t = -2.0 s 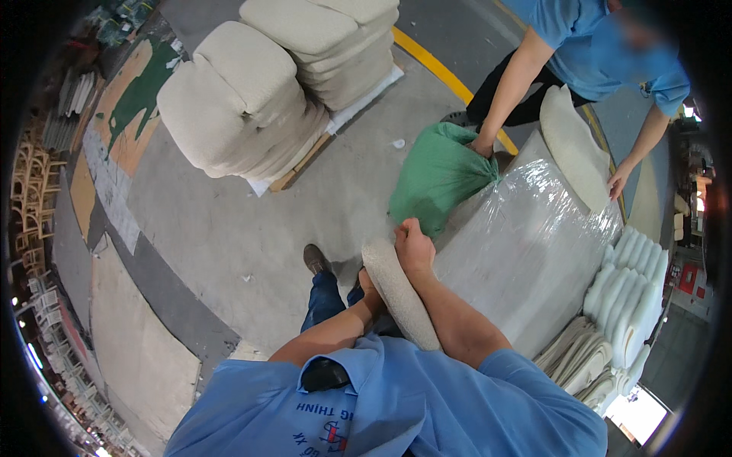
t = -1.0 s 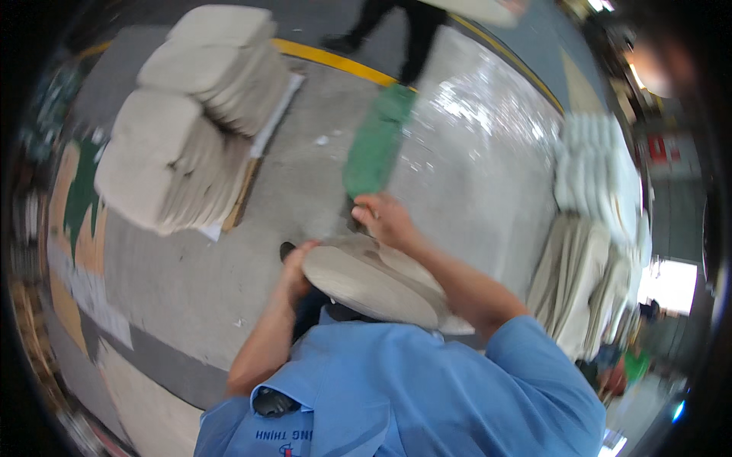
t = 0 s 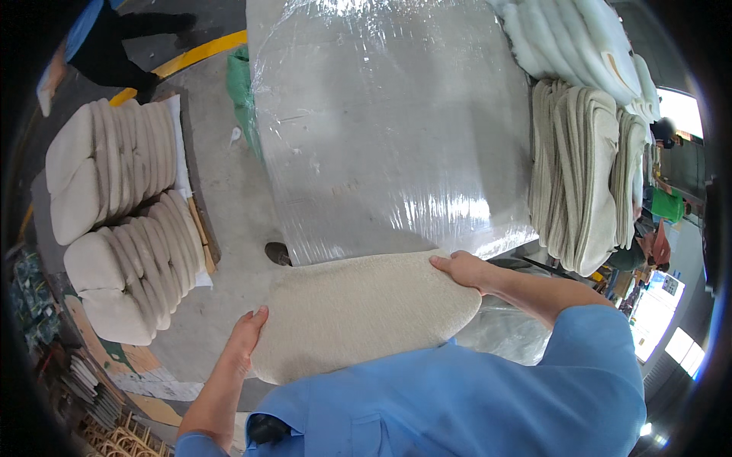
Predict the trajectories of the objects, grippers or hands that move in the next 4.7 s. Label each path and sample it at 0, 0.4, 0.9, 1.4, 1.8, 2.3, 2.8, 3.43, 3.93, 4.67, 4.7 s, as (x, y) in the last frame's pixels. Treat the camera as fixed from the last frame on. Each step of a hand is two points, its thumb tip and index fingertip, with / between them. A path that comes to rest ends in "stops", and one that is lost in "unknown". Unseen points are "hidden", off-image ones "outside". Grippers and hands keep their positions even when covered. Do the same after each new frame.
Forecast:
beige fabric-covered cushion: (364, 313) (363, 313) (353, 287) (358, 301) (340, 276) (373, 262) (400, 241) (394, 228) (387, 216) (384, 232) (380, 233)
left hand: (265, 305)/(272, 313) (268, 293)/(282, 304) (255, 271)/(269, 274) (244, 309)/(268, 300) (203, 275)/(246, 276) (201, 177)/(243, 152) (363, 208)/(379, 182) (385, 219)/(386, 186) (366, 161)/(363, 142) (387, 143)/(388, 127) (381, 141)/(384, 126)
right hand: (431, 258)/(443, 274) (431, 250)/(439, 267) (445, 216)/(435, 224) (480, 250)/(448, 253) (456, 222)/(435, 211) (478, 281)/(470, 275) (432, 262)/(421, 240) (391, 210)/(379, 186) (429, 177)/(412, 155) (431, 156)/(406, 130) (428, 155)/(405, 127)

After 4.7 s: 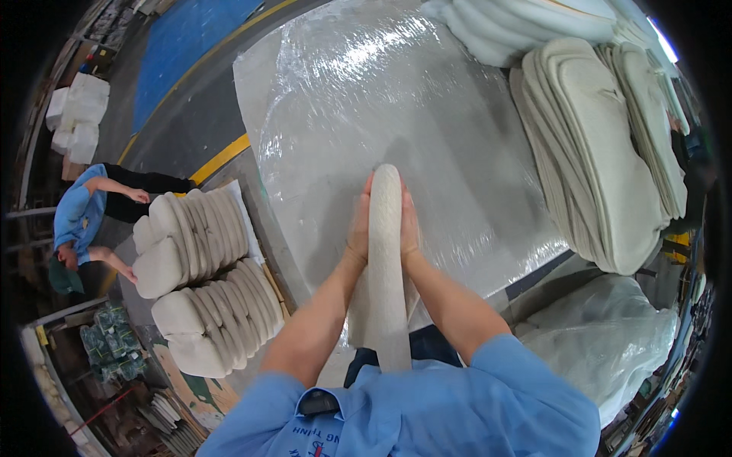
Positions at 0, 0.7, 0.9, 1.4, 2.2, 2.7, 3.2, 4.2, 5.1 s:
beige fabric-covered cushion: (387, 268) (396, 268) (398, 262) (395, 268) (389, 279) (355, 291) (394, 342) (395, 237) (391, 238)
left hand: (365, 190)/(377, 174) (369, 297)/(376, 268) (367, 280)/(377, 255) (488, 386)/(535, 330) (337, 334)/(341, 300) (322, 344)/(295, 329) (353, 383)/(320, 358) (417, 191)/(383, 171) (376, 148)/(378, 123)
right hand: (410, 190)/(395, 169) (409, 292)/(401, 266) (410, 276)/(408, 250) (381, 251)/(411, 196) (384, 283)/(438, 227) (437, 215)/(419, 214) (537, 321)/(480, 262) (417, 182)/(393, 175) (415, 155)/(409, 139)

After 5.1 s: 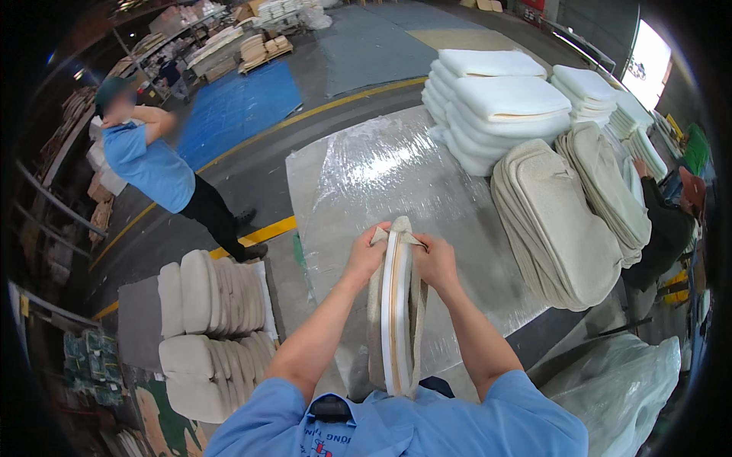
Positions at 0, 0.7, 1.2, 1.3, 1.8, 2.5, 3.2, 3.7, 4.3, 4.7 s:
beige fabric-covered cushion: (397, 308) (400, 309) (399, 293) (395, 293) (401, 297) (398, 286) (386, 296) (383, 291) (382, 287) (385, 298)
left hand: (388, 243)/(390, 226) (403, 236)/(410, 229) (404, 237)/(417, 231) (405, 237)/(416, 234) (405, 242)/(412, 239) (401, 248)/(406, 243) (395, 242)/(401, 233) (388, 237)/(398, 221) (381, 237)/(388, 239) (363, 242)/(374, 237)
right hand: (415, 247)/(411, 237) (412, 236)/(422, 245) (413, 232)/(415, 236) (422, 221)/(417, 231) (405, 215)/(401, 232) (401, 215)/(389, 229) (389, 247)/(407, 223) (397, 241)/(402, 229) (391, 246)/(390, 238) (392, 218)/(388, 220)

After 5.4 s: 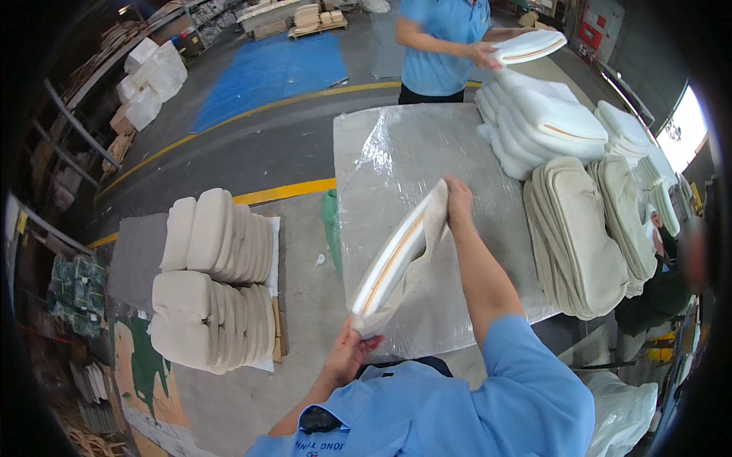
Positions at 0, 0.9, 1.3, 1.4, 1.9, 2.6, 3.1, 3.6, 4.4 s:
beige fabric-covered cushion: (400, 260) (395, 280) (401, 281) (397, 282) (403, 277) (394, 268) (399, 264) (390, 243) (400, 235)
left hand: (352, 327)/(361, 307) (356, 195)/(376, 196) (382, 213)/(383, 205) (377, 216)/(378, 211) (377, 204)/(378, 207) (360, 203)/(374, 205) (397, 207)/(412, 221) (371, 177)/(395, 190) (388, 191)/(412, 207)
right hand: (451, 177)/(447, 179) (429, 318)/(426, 319) (385, 208)/(387, 193) (381, 209)/(381, 198) (391, 209)/(388, 197) (395, 217)/(391, 215) (395, 225)/(391, 224) (391, 224)/(388, 220) (409, 233)/(399, 220)

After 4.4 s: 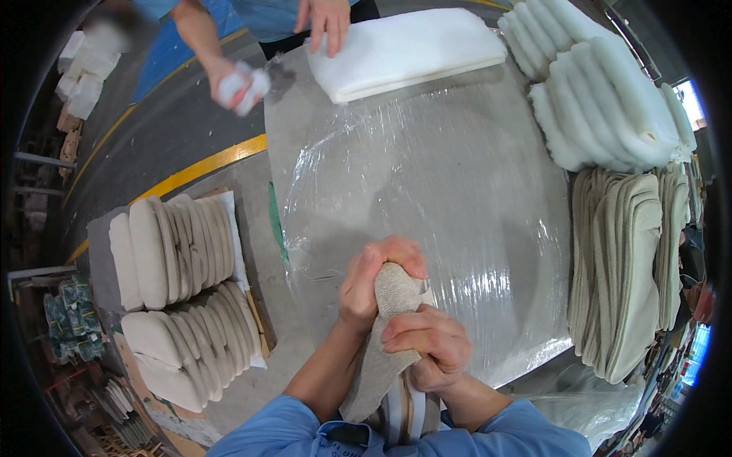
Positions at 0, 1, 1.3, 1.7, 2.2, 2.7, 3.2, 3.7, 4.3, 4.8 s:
beige fabric-covered cushion: (395, 366) (378, 345) (387, 336) (382, 347) (394, 402) (385, 411) (380, 414) (383, 412) (382, 397) (385, 393)
left hand: (366, 247)/(415, 273) (290, 263)/(304, 247) (283, 317)/(291, 313) (312, 230)/(321, 233) (279, 329)/(306, 335) (297, 398)/(291, 361) (319, 387)/(310, 365) (322, 369)/(308, 339) (399, 362)/(388, 346) (404, 353)/(397, 344)
right hand: (410, 343)/(391, 340) (459, 350)/(455, 342) (465, 358)/(460, 350) (462, 364)/(448, 367) (519, 402)/(498, 402) (453, 433)/(473, 405) (435, 411)/(465, 391) (446, 399)/(473, 380) (428, 371)/(433, 366) (427, 360)/(429, 353)

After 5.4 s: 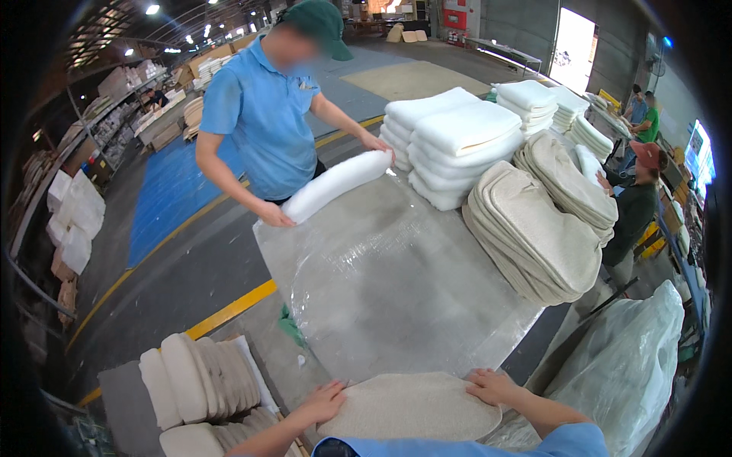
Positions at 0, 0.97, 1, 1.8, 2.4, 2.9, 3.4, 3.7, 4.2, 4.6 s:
beige fabric-covered cushion: (409, 407) (412, 415) (413, 417) (402, 382) (406, 367) (413, 362) (415, 348) (423, 350) (428, 351) (426, 375)
left hand: (347, 399)/(341, 384) (357, 398)/(338, 420) (357, 398)/(340, 419) (297, 354)/(318, 348) (297, 334)/(315, 325) (321, 311)/(341, 316) (361, 349)/(349, 329) (374, 366)/(363, 333) (363, 302)/(359, 298) (359, 404)/(356, 368)
right hand: (464, 392)/(469, 376) (458, 406)/(480, 405) (458, 405)/(479, 405) (498, 348)/(475, 349) (506, 347)/(485, 344) (486, 341)/(490, 338) (461, 342)/(478, 321) (422, 386)/(428, 360) (496, 358)/(492, 361) (512, 336)/(499, 331)

